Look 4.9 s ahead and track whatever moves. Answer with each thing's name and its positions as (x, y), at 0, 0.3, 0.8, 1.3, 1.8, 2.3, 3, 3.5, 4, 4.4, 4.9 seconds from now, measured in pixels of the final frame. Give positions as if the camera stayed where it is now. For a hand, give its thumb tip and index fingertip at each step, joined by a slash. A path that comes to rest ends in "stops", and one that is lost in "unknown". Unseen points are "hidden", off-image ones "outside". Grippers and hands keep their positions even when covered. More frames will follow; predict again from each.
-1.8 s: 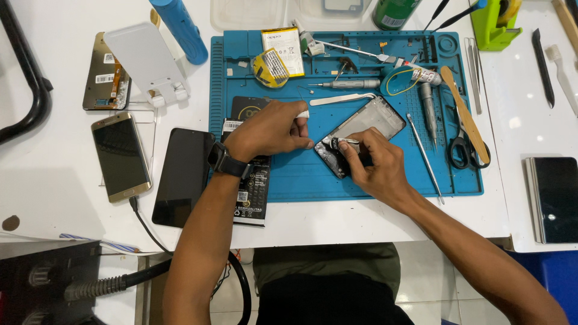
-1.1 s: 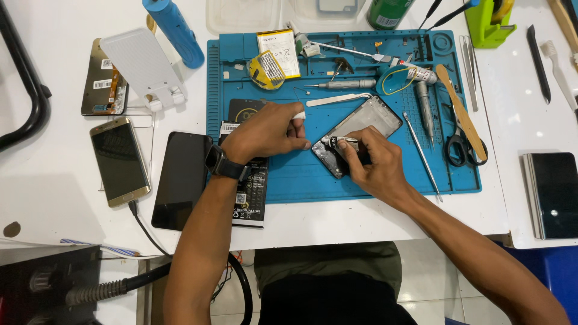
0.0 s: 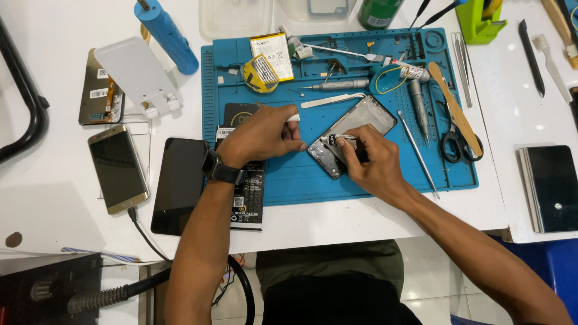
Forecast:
black and white glue tube: (346, 143) (346, 142) (348, 140) (350, 139) (351, 138) (352, 137) (353, 135) (355, 133) (357, 132) stops
right hand: (342, 143)/(343, 143) (342, 142)/(344, 143) (344, 140)/(346, 142) (346, 139)/(348, 141) (347, 139)/(349, 140) (349, 136)/(351, 139) (351, 135)/(353, 138) (353, 133)/(354, 137) (355, 132)/(356, 136) stops

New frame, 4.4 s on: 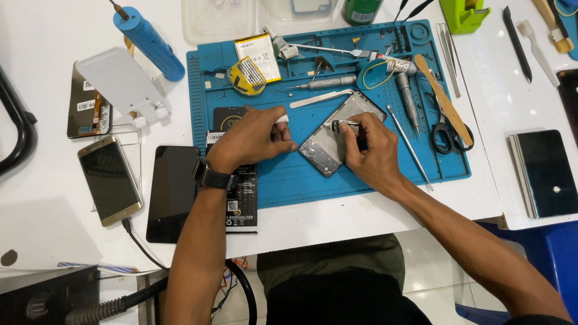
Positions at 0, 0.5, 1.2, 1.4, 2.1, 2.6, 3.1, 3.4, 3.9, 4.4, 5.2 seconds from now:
black and white glue tube: (347, 128) (349, 127) (350, 125) (350, 124) (352, 123) (354, 121) (356, 119) (357, 119) (359, 117) (360, 116) (362, 113)
right hand: (345, 127)/(346, 132) (346, 126)/(347, 132) (348, 123)/(349, 129) (348, 123)/(349, 128) (350, 122)/(351, 127) (353, 118)/(354, 124) (355, 117)/(356, 124) (356, 117)/(357, 123) (358, 117)/(359, 122) (360, 115)/(361, 119) (362, 111)/(363, 117)

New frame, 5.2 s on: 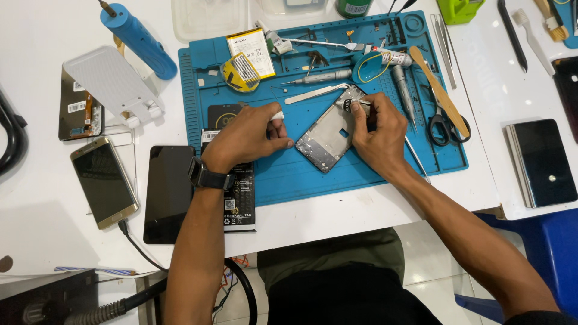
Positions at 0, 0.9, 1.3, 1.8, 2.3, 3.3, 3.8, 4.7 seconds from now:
black and white glue tube: (359, 107) (361, 105) (363, 103) (364, 102) (366, 100) (367, 98) (368, 97) (388, 102)
grey metal phone frame: (338, 128) (338, 128) (338, 128) (338, 128) (338, 128) (338, 128) (338, 128) (336, 140)
left hand: (291, 150)/(282, 137) (292, 149)/(282, 137) (292, 148)/(283, 136) (290, 149)/(283, 137) (290, 149)/(282, 137) (290, 147)/(282, 137) (288, 146)/(281, 138) (325, 189)/(309, 153)
right hand: (359, 105)/(360, 111) (363, 103)/(362, 110) (364, 102)/(363, 108) (365, 101)/(365, 106) (367, 99)/(367, 105) (370, 96)/(369, 105) (372, 95)/(371, 102) (389, 104)/(391, 106)

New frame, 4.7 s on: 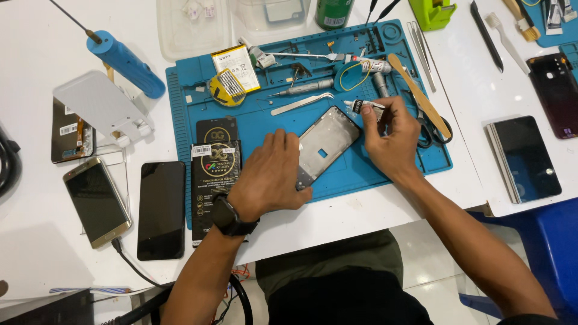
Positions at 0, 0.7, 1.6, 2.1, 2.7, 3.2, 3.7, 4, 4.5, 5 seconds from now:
black and white glue tube: (368, 108) (353, 116) (350, 116) (351, 115) (352, 115) (353, 115) (354, 114) (354, 114) (355, 113) (361, 111)
small white glue cap: hidden (287, 142) (285, 140) (285, 140) (284, 140) (283, 139) (284, 138) (284, 139) (282, 139) (281, 127)
left hand: (312, 196)/(295, 161) (311, 196)/(286, 155) (310, 195)/(285, 153) (308, 194)/(285, 153) (307, 194)/(283, 151) (307, 194)/(282, 151) (307, 193)/(283, 151) (308, 193)/(283, 150) (313, 189)/(281, 150) (287, 128)/(280, 147)
right hand: (368, 110)/(371, 113) (351, 114)/(351, 115) (349, 114)/(348, 116) (350, 114)/(349, 115) (352, 112)/(351, 113) (352, 112)/(351, 112) (355, 111)/(352, 111) (356, 112)/(353, 111) (355, 112)/(355, 111) (360, 111)/(362, 111)

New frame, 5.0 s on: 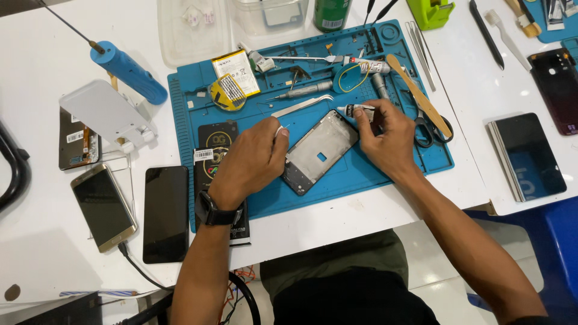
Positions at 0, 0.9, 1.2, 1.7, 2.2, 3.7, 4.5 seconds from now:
black and white glue tube: (360, 112) (354, 114) (355, 114) (355, 114) (358, 113) (325, 129) (324, 130)
left hand: (287, 131)/(280, 150) (287, 133)/(281, 150) (286, 133)/(281, 150) (287, 133)/(281, 150) (286, 132)/(280, 149) (297, 135)/(306, 154) (298, 133)/(305, 154)
right hand: (359, 112)/(361, 112) (355, 112)/(354, 114) (355, 112)/(354, 113) (355, 112)/(354, 114) (357, 111)/(356, 112) (329, 127)/(316, 131) (330, 127)/(316, 131)

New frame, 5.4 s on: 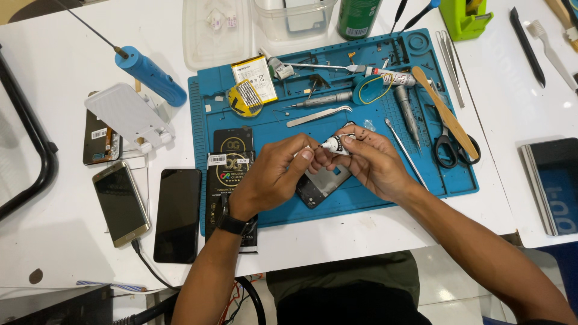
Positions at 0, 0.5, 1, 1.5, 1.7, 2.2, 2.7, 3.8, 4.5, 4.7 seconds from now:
black and white glue tube: (340, 144) (340, 144) (340, 145) (339, 145) (341, 146) (344, 136) (345, 139) (356, 154) (330, 145) (315, 139)
small white glue cap: (303, 151) (303, 151) (303, 152) (303, 152) (302, 155) (316, 142) (323, 140) (342, 141) (332, 117) (336, 134)
left hand: (313, 152)/(319, 173) (311, 152)/(318, 173) (311, 152)/(318, 173) (312, 151)/(317, 174) (313, 154)/(315, 175) (326, 154)/(324, 139) (316, 147)/(324, 138) (340, 159)/(345, 138) (328, 143)/(339, 128) (323, 147)/(333, 127)
right hand: (346, 142)/(333, 144) (346, 143)/(333, 144) (346, 143)/(333, 144) (344, 143)/(333, 146) (344, 144)/(333, 146) (343, 140)/(339, 132) (342, 151)/(337, 170) (352, 139)/(331, 139) (347, 141)/(345, 123) (354, 141)/(344, 123)

